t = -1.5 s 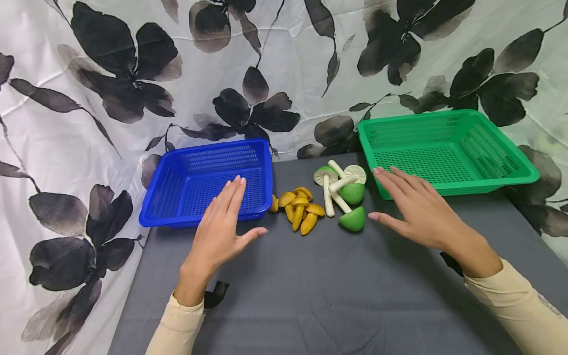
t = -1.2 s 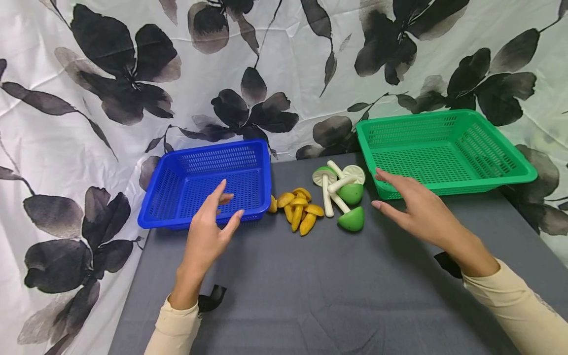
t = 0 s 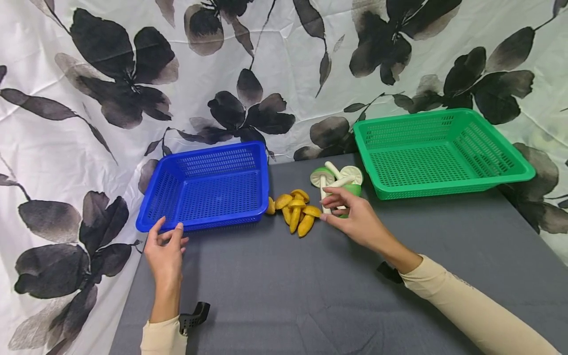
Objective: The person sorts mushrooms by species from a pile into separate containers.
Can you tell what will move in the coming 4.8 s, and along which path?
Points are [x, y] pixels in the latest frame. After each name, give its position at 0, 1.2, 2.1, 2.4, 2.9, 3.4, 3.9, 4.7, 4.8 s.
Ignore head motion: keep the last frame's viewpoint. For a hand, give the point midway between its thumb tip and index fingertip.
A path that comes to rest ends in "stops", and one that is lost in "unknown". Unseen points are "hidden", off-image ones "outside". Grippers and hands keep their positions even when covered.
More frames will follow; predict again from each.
yellow toy mushroom: [296, 215] [294, 214] [291, 220] [292, 217] [302, 209] [302, 198] [292, 187] [268, 176] [265, 176]
right hand: [328, 202] [302, 205] [297, 213] [299, 209] [305, 200] [307, 186] [298, 176] [273, 164] [271, 164]

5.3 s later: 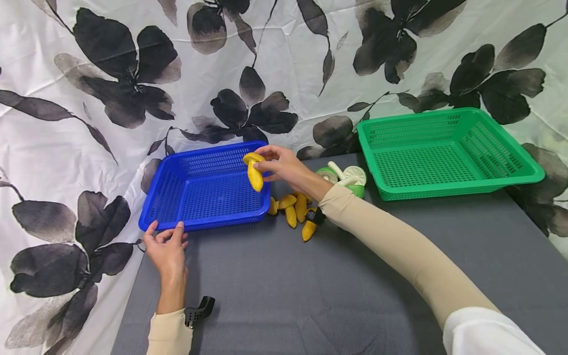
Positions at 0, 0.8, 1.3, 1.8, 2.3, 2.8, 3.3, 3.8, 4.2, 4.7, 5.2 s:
yellow toy mushroom: [255, 171] [244, 159] [254, 170] [243, 177] stops
right hand: [260, 159] [251, 149] [258, 146] [275, 150] [287, 162] [299, 180] [311, 204] [314, 211] [312, 213] stops

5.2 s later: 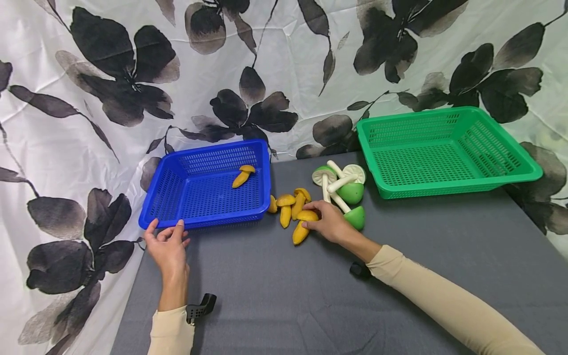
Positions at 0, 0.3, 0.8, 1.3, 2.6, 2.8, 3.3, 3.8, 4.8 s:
yellow toy mushroom: [303, 227] [305, 218] [303, 202] [293, 189] [256, 164] [252, 162] [245, 158] [243, 156] [233, 209]
right hand: [309, 216] [309, 206] [307, 193] [298, 177] [263, 151] [258, 151] [251, 146] [252, 147] [283, 165]

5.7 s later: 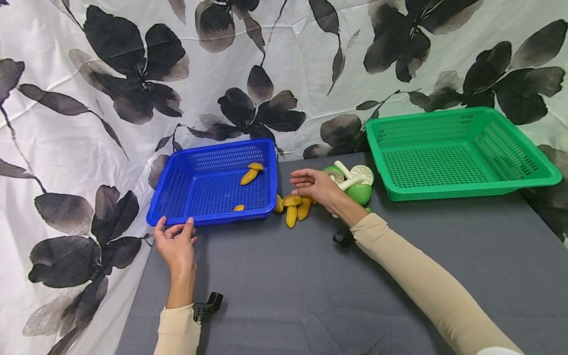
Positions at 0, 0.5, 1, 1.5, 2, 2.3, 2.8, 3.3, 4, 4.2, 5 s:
yellow toy mushroom: [291, 211] [291, 211] [289, 218] [289, 219] [290, 213] [290, 208] [292, 199] [291, 187] [280, 178] [276, 176] [262, 167]
right hand: [298, 183] [299, 189] [298, 199] [293, 210] [294, 205] [295, 199] [298, 187] [299, 175] [287, 165] [284, 163] [270, 155]

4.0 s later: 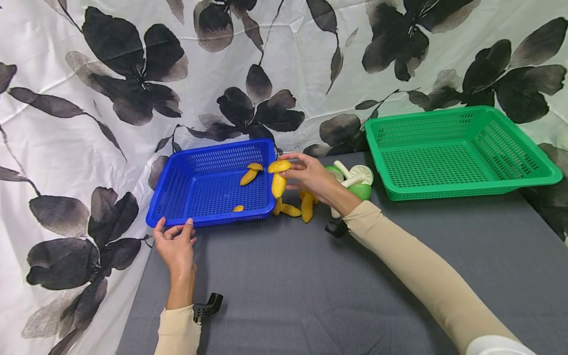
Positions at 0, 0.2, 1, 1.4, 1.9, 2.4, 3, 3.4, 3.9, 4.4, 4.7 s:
yellow toy mushroom: [279, 178] [275, 176] [261, 167] [256, 165] [250, 161] [251, 159] [204, 211] stops
right hand: [286, 165] [282, 163] [268, 156] [262, 154] [257, 150] [261, 146] [276, 149] [284, 160] [291, 171] [301, 181] [306, 187]

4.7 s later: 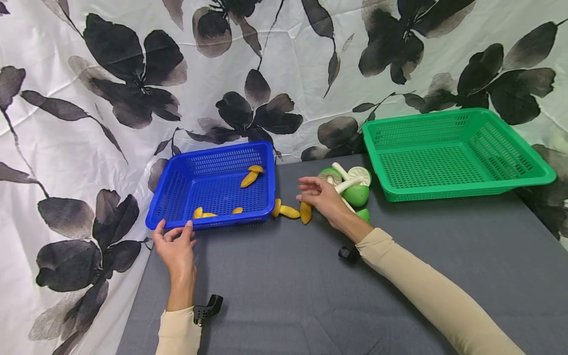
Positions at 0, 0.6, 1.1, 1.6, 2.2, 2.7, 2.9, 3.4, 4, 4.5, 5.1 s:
yellow toy mushroom: [305, 209] [305, 209] [306, 209] [304, 213] [304, 215] [304, 215] [304, 215] [303, 215] [303, 213] [302, 204] [298, 190]
right hand: [304, 189] [309, 196] [311, 199] [308, 205] [306, 207] [304, 207] [305, 206] [305, 206] [305, 203] [305, 195] [301, 180]

